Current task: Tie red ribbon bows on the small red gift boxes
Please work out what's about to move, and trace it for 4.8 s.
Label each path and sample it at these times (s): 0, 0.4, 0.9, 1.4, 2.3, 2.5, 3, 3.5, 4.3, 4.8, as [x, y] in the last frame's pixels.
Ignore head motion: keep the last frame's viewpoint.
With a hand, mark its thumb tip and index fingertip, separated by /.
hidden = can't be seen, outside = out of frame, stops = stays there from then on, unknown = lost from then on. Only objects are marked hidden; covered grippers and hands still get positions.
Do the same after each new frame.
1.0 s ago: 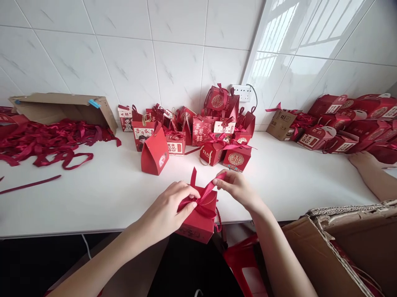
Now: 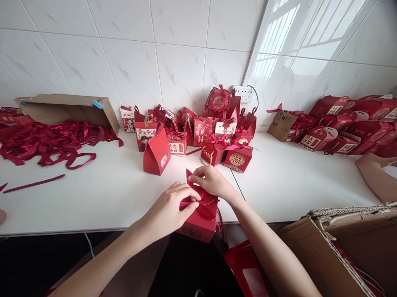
red gift box with gold emblem and cord handles: [199, 217] [199, 218] [195, 217] [198, 217] [199, 215] [185, 212] [190, 216] [191, 205] [196, 205] [221, 192]
red satin ribbon: [202, 196] [201, 200] [198, 200] [199, 200] [199, 202] [187, 203] [190, 203] [196, 194] [198, 193] [232, 174]
left hand: [194, 201]/[199, 204] [194, 200]/[199, 197] [185, 198]/[172, 211] [185, 199]/[172, 209] [181, 207]/[173, 195] [158, 176]/[151, 170] [183, 201]/[191, 192] [174, 195]/[171, 190] [175, 222]/[169, 233] [179, 203]/[178, 210]
right hand: [190, 178]/[192, 186] [201, 173]/[205, 174] [203, 211]/[215, 221] [215, 201]/[221, 212] [231, 195]/[221, 190] [241, 198]/[226, 209] [213, 201]/[217, 221] [206, 213]/[216, 241] [221, 220]/[228, 223] [238, 196]/[233, 176]

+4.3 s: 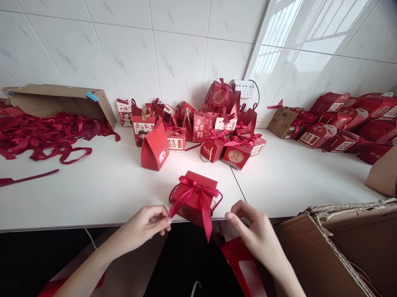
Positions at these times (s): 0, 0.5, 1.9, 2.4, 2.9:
red gift box with gold emblem and cord handles: [194, 200] [220, 188] [294, 235] [308, 244] [281, 255]
red satin ribbon: [197, 189] [232, 169] [285, 235] [308, 254] [289, 255]
left hand: [173, 218]/[167, 229] [177, 199]/[176, 206] [259, 203]/[235, 151] [297, 271]/[280, 182] [279, 224]/[261, 175]
right hand: [220, 216]/[226, 218] [238, 191]/[232, 172] [287, 260]/outside [287, 257]/outside [271, 232]/[310, 210]

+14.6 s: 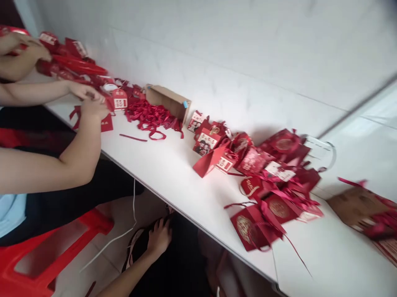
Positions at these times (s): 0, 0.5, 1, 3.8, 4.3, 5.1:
red gift box with gold emblem and cord handles: [256, 226] [256, 226] [250, 221] [221, 201] [223, 200] [214, 212]
red satin ribbon: [267, 213] [267, 213] [263, 209] [227, 194] [225, 189] [218, 204]

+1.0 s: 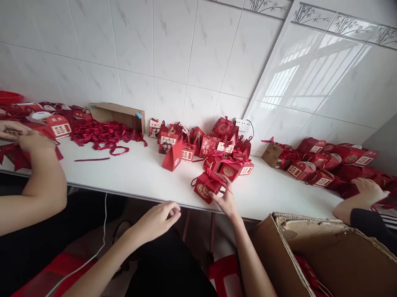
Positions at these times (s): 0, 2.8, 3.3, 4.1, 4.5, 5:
red gift box with gold emblem and cord handles: [209, 186] [190, 184] [191, 183] [187, 194] [187, 196] [187, 187]
red satin ribbon: [214, 176] [193, 177] [191, 175] [188, 187] [187, 189] [186, 178]
left hand: [177, 212]/[178, 215] [167, 229]/[161, 235] [184, 176]/[185, 175] [180, 179]/[176, 183] [173, 176]/[167, 183] [158, 138]/[158, 145]
right hand: [211, 190]/[222, 175] [199, 236]/[198, 237] [197, 165]/[196, 168] [198, 186]/[202, 194] [201, 184]/[204, 195] [226, 152]/[223, 156]

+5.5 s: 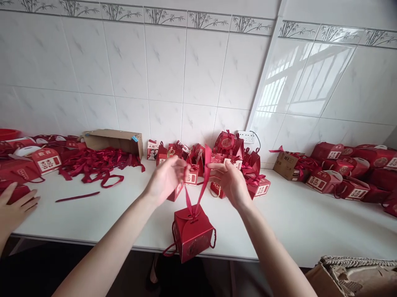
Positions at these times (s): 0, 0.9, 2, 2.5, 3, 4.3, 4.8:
red satin ribbon: [194, 208] [191, 222] [194, 226] [195, 225] [191, 218] [190, 216] [190, 220]
left hand: [177, 156]/[180, 166] [180, 220]/[168, 230] [179, 222]/[170, 236] [178, 220]/[169, 233] [185, 211]/[176, 221] [195, 203]/[193, 206] [188, 219]/[190, 216]
right hand: [228, 159]/[216, 172] [207, 217]/[213, 232] [209, 222]/[213, 235] [212, 225]/[217, 238] [197, 211]/[193, 218] [193, 216]/[200, 208] [194, 215]/[200, 213]

